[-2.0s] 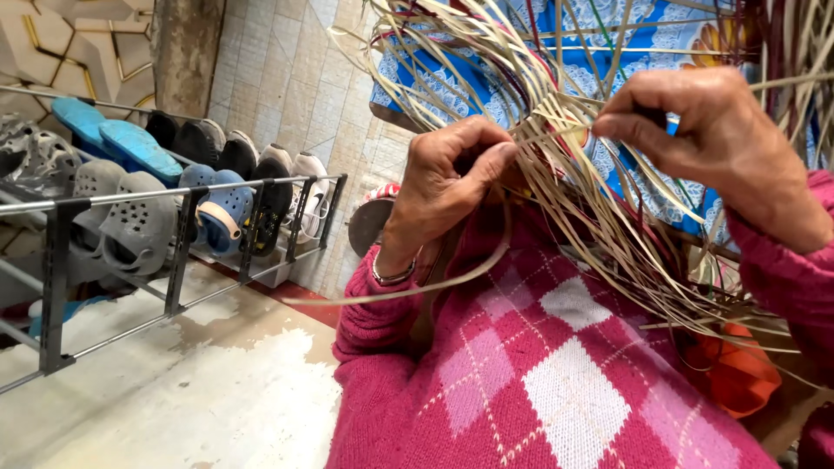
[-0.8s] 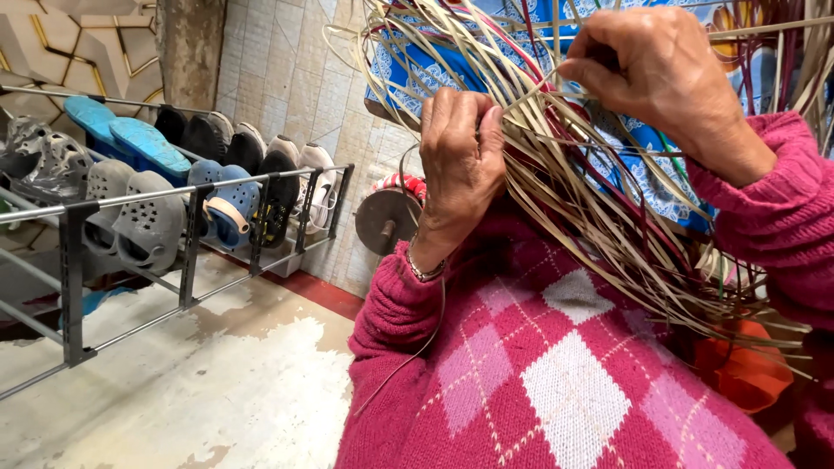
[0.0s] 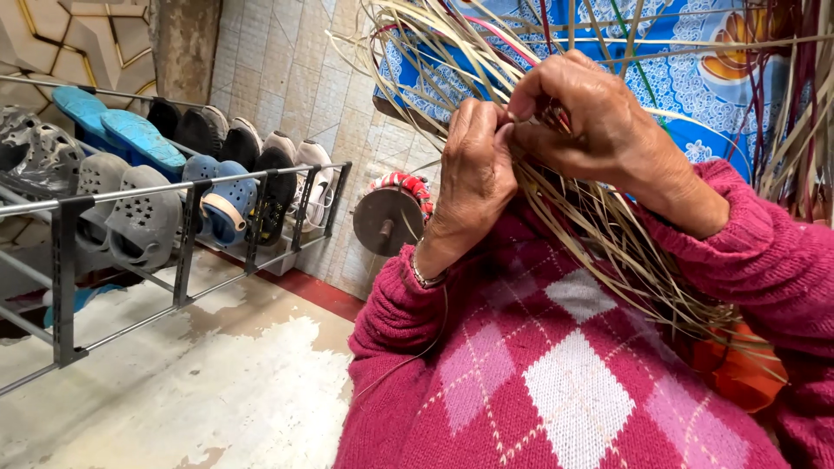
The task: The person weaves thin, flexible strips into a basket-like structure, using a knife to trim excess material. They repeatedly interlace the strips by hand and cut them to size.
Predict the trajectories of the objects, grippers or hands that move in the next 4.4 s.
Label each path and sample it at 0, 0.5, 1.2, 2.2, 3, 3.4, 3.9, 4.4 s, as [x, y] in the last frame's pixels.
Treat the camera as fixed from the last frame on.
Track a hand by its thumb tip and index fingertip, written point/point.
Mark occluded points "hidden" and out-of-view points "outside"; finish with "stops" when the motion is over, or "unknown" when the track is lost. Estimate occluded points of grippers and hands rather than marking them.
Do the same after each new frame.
half-woven bundle of straw strips: [521, 124] [548, 124] [558, 122] [560, 119] [562, 115] [566, 127] [577, 119] [568, 116]
left hand: [506, 124]/[506, 133] [519, 120]/[516, 130] [537, 127]/[531, 133] [545, 114]/[541, 118] [550, 117]/[544, 129] [550, 114]/[547, 120] [566, 119]/[561, 116] [560, 118]/[559, 126]
right hand: [517, 128]/[519, 116] [568, 138]/[579, 156] [568, 105]/[568, 110] [559, 141]/[596, 145] [578, 111]/[577, 108] [575, 160]/[603, 172] [588, 109]/[580, 111] [567, 116]/[583, 107]

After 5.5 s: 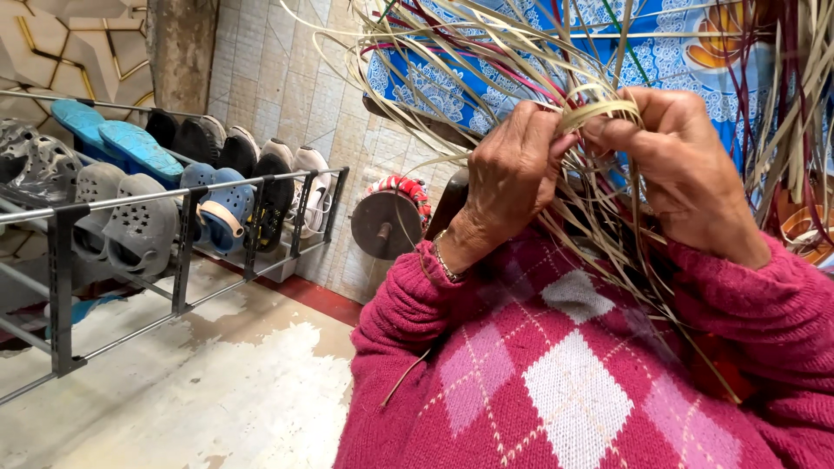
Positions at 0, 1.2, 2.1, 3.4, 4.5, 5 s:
half-woven bundle of straw strips: [573, 137] [565, 127] [545, 130] [546, 133] [530, 130] [530, 133]
left hand: [573, 135]/[553, 133] [568, 94]/[553, 113] outside/[410, 0] [531, 129]/[523, 139] [515, 136]/[504, 139] [505, 135]/[504, 139]
right hand: [598, 126]/[581, 126] [597, 174]/[577, 142] [742, 307]/[718, 244] unknown

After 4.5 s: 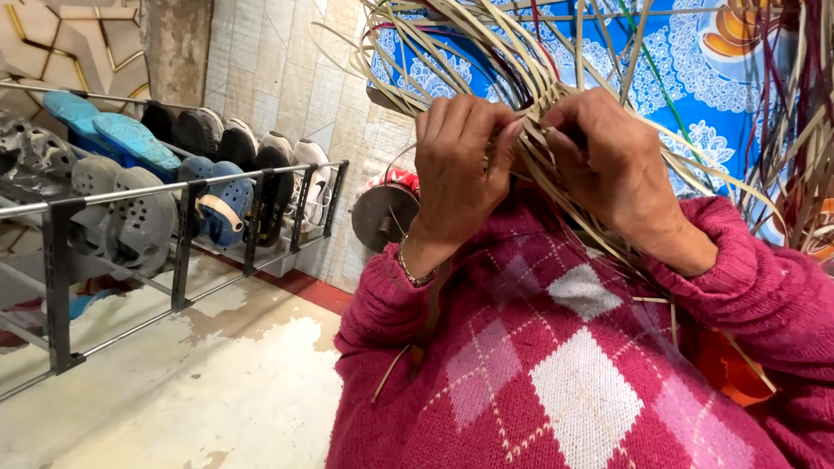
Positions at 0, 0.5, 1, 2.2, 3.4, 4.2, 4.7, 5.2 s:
half-woven bundle of straw strips: [537, 117] [537, 119] [536, 108] [548, 99] [545, 98] [568, 101] [560, 108] [543, 97]
left hand: [521, 123]/[509, 126] [512, 121]/[510, 126] [510, 111]/[500, 128] [500, 101]/[504, 114] [533, 105]/[540, 95] [571, 117]/[559, 106] [536, 109]/[544, 100] [513, 101]/[537, 79]
right hand: [552, 129]/[555, 129] [550, 147]/[548, 150] [538, 143]/[538, 150] [666, 188]/[673, 164] [544, 117]/[539, 110] [573, 96]/[583, 107] [604, 126]/[604, 107] [777, 21]/[749, 38]

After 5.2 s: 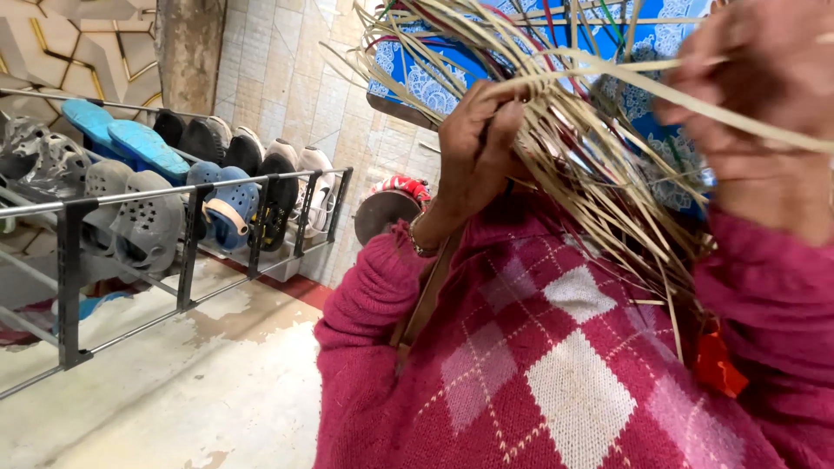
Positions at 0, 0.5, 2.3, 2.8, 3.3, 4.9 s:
half-woven bundle of straw strips: [541, 102] [500, 129] [506, 132] [535, 129] [541, 130] [589, 103]
left hand: [511, 105]/[535, 85] [322, 71]/[307, 62] [488, 136]/[492, 139] [508, 130]/[512, 133] [526, 127]/[515, 143] [673, 30]/[700, 27]
right hand: [764, 28]/[736, 44] [519, 162]/[531, 102] [512, 163]/[516, 161] unknown

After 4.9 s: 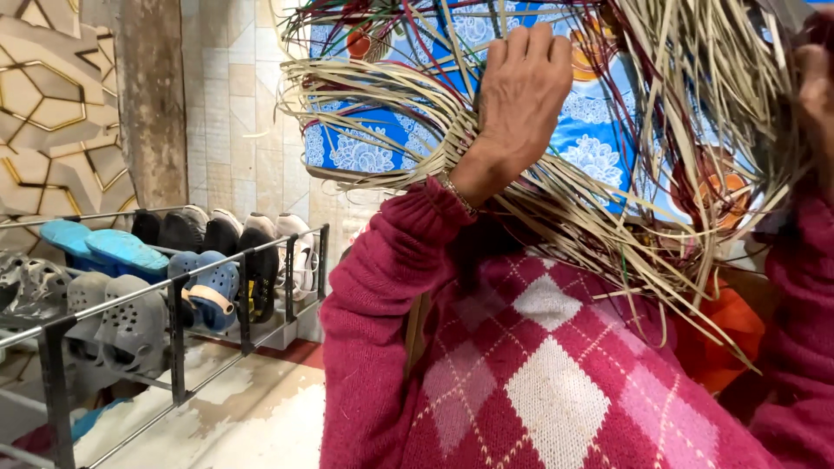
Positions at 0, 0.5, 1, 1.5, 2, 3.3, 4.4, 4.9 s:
knife with purple handle: hidden hidden [751, 139] [640, 208] [672, 192] [638, 216] [749, 187] [577, 55]
single beige straw strip: hidden hidden [581, 63] [664, 206] [681, 196] [593, 213] [595, 120] [452, 99]
left hand: [531, 68]/[549, 63] [525, 80]/[547, 72] [561, 84]/[569, 83] [603, 234]/[613, 214] [607, 224]/[613, 217] [562, 160]/[569, 151] [425, 138]/[435, 137] [391, 142]/[389, 136]

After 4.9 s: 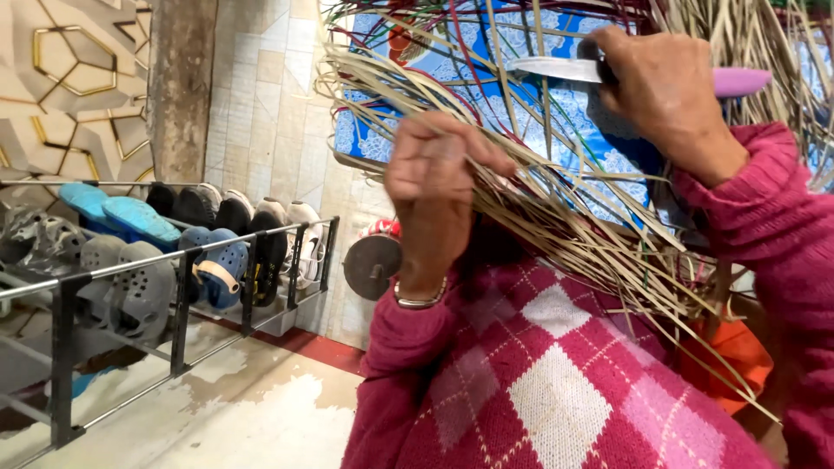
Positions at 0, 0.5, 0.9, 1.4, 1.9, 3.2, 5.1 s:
knife with purple handle: [632, 74] [684, 126] [750, 154] [646, 73] [715, 117] hidden hidden
single beige straw strip: [508, 104] [615, 54] [628, 117] [577, 86] [665, 97] [636, 68] [605, 203]
left hand: [456, 138]/[456, 132] [594, 138]/[606, 105] [582, 104]/[597, 93] [550, 116]/[542, 107] [608, 95]/[624, 103] [627, 118]/[648, 121] [412, 256]/[410, 269]
right hand: [600, 69]/[591, 40] [651, 120]/[648, 133] [688, 153]/[691, 159] [610, 76]/[632, 56] [696, 112]/[703, 92] [761, 148]/[760, 173] unknown

